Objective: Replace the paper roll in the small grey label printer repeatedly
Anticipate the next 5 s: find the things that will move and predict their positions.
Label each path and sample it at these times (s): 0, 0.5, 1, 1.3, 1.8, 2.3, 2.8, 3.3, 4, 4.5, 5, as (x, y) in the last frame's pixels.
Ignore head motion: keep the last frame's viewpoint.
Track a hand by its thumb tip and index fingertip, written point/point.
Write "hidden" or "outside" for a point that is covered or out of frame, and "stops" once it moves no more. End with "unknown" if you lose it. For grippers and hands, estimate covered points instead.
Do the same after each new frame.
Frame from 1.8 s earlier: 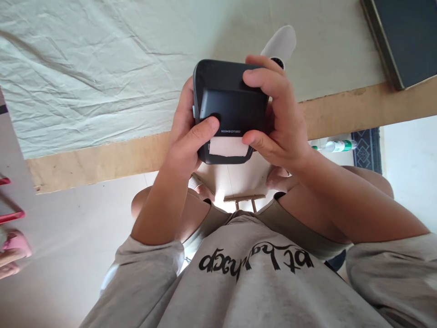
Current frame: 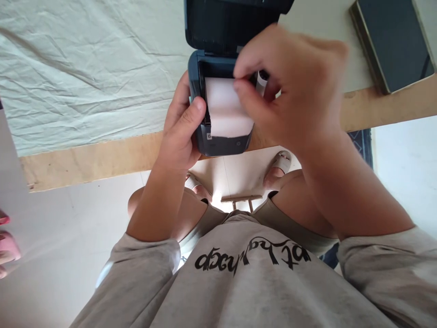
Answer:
white paper roll with narrow core: (225, 98) (245, 104) (343, 49) (320, 59) stops
white paper roll with wide black core: (262, 80) (262, 80) (262, 80) (262, 80) (267, 80) (272, 91) (267, 102) (269, 103) (270, 94) (234, 81) (219, 114)
left hand: (200, 104)/(210, 70) (197, 96)/(219, 75) (197, 96)/(217, 75) (198, 93)/(218, 72) (198, 95)/(217, 67) (199, 93)/(216, 70) (198, 91)/(218, 67) (197, 91)/(222, 76) (201, 92)/(221, 76) (201, 93)/(222, 77) (198, 102)/(219, 85)
right hand: (248, 86)/(243, 81) (268, 112)/(251, 73) (313, 76)/(321, 46) (312, 86)/(339, 17) (263, 101)/(256, 70) (268, 112)/(262, 81) (264, 118)/(257, 97) (263, 116)/(258, 99) (271, 113)/(278, 65) (249, 97)/(241, 90) (236, 125)/(237, 133)

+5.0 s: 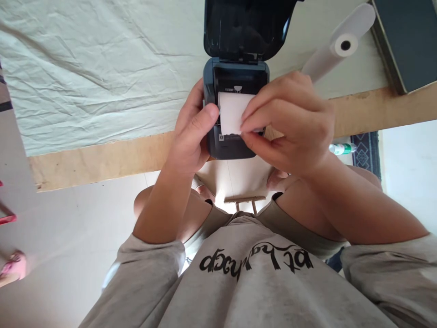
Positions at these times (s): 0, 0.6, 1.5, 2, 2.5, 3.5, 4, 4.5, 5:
white paper roll with wide black core: (236, 112) (243, 117) hidden hidden hidden (240, 107) (303, 82) (310, 83) (288, 91)
left hand: (213, 100)/(233, 82) (235, 136)/(224, 67) (222, 108)/(231, 67) (185, 77)/(230, 92) (195, 77)/(217, 102) (212, 95)/(233, 87) (207, 83)/(229, 85) (209, 83)/(228, 81) (207, 84)/(226, 80)

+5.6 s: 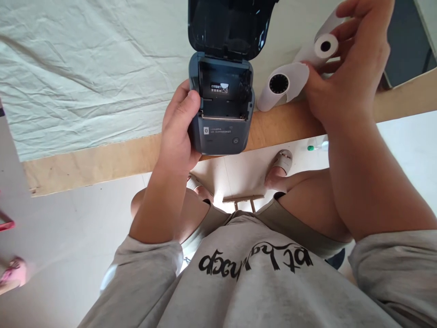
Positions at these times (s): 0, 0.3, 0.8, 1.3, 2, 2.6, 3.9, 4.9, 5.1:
white paper roll with narrow core: (317, 53) (318, 59) (321, 64) (325, 75) (315, 71) (317, 73) (238, 78) (227, 112) (224, 112)
left hand: (195, 85)/(214, 83) (195, 85)/(214, 82) (196, 85)/(217, 82) (196, 86)/(214, 82) (195, 91)/(212, 82) (196, 88)/(211, 85) (201, 92)/(208, 86) (225, 128)/(213, 86) (222, 131)/(207, 77)
right hand: (308, 82)/(331, 22) (307, 84)/(313, 56) (305, 91)/(317, 55) (301, 85)/(331, 67) (298, 93)/(329, 36) (316, 88)/(313, 58) (239, 96)/(227, 38) (277, 68)/outside unknown

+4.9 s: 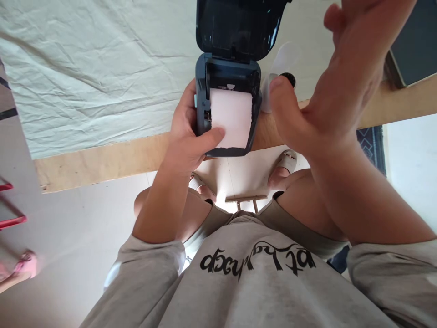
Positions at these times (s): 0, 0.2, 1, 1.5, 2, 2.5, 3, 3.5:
white paper roll with narrow core: (231, 111) (228, 111) hidden hidden hidden hidden hidden (230, 102)
left hand: (229, 128)/(217, 85) (226, 130)/(211, 75) (197, 99)/(220, 87) (198, 103)/(220, 89) (201, 103)/(219, 93) (181, 87)/(215, 88) (188, 94)/(207, 96) (191, 91)/(216, 84)

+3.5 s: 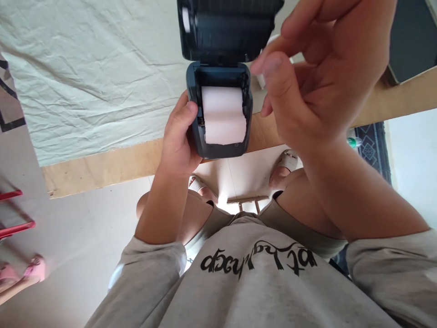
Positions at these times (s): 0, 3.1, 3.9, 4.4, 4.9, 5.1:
small grey label printer: (220, 108) (221, 117) (228, 106) (219, 103) stops
white paper roll with narrow core: (223, 108) (314, 95) (341, 78) (319, 59) stops
white paper roll with wide black core: (272, 50) (272, 50) (272, 50) (272, 50) (272, 50) (269, 65)
left hand: (185, 99)/(210, 91) (191, 99)/(207, 97) (209, 101)/(219, 83) (200, 102)/(199, 75) (206, 102)/(195, 74) (206, 100)/(195, 73)
right hand: (275, 62)/(279, 58) (301, 85)/(317, 49) (322, 82)/(335, 39) unknown

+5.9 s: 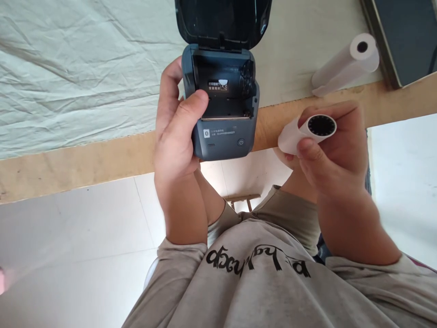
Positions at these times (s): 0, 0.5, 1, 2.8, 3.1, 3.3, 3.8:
right hand: (301, 146)/(314, 124) (303, 145)/(309, 108) unknown

